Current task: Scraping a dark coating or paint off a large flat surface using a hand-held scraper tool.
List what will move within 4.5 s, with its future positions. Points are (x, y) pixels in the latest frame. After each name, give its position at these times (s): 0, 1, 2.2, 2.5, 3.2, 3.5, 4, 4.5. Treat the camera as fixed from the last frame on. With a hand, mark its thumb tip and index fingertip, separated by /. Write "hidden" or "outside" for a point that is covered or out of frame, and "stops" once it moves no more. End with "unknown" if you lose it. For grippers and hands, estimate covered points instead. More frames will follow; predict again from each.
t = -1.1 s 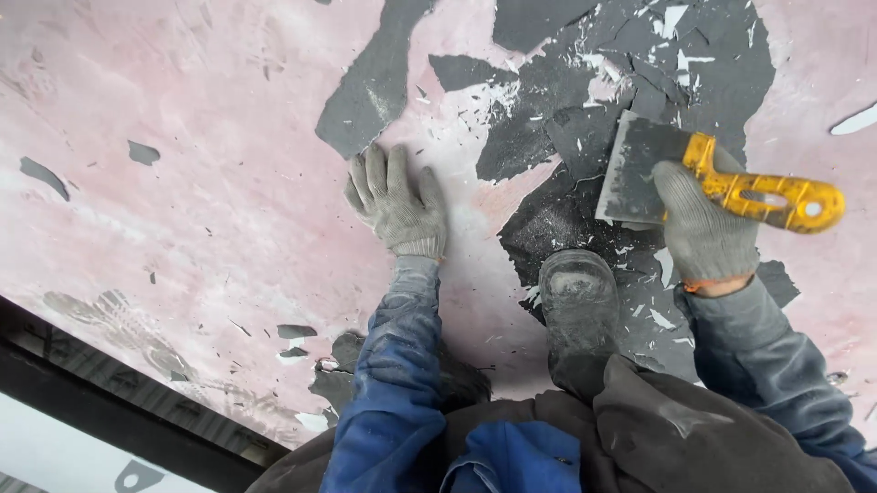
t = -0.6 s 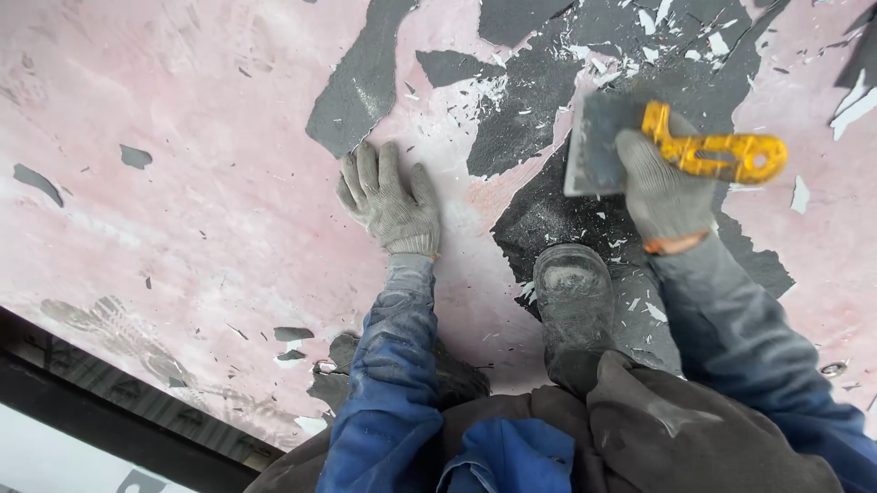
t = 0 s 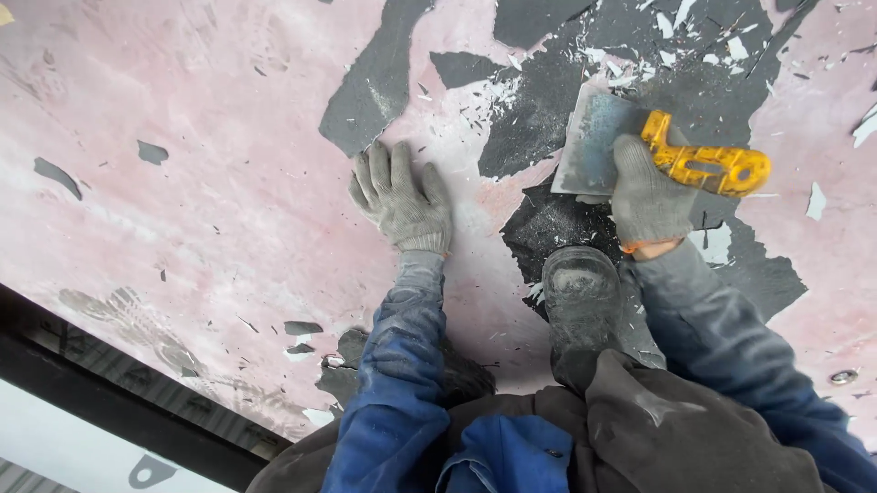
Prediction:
yellow-handled metal scraper: (660, 153) (643, 114) (588, 179) (610, 84) (609, 167) (617, 106) (600, 140) (610, 147)
left hand: (430, 172)/(402, 148) (432, 171)/(403, 147) (427, 171)/(401, 148) (430, 169)/(404, 146) (437, 163)/(411, 141) (431, 165)/(406, 143) (481, 154)/(471, 139) (596, 100)/(599, 108)
right hand: (632, 154)/(628, 141) (611, 123)/(609, 99) (598, 145)/(606, 118) (621, 110)/(626, 95) (624, 171)/(615, 116) (639, 139)/(639, 99) (618, 138)/(609, 92) (629, 148)/(618, 98)

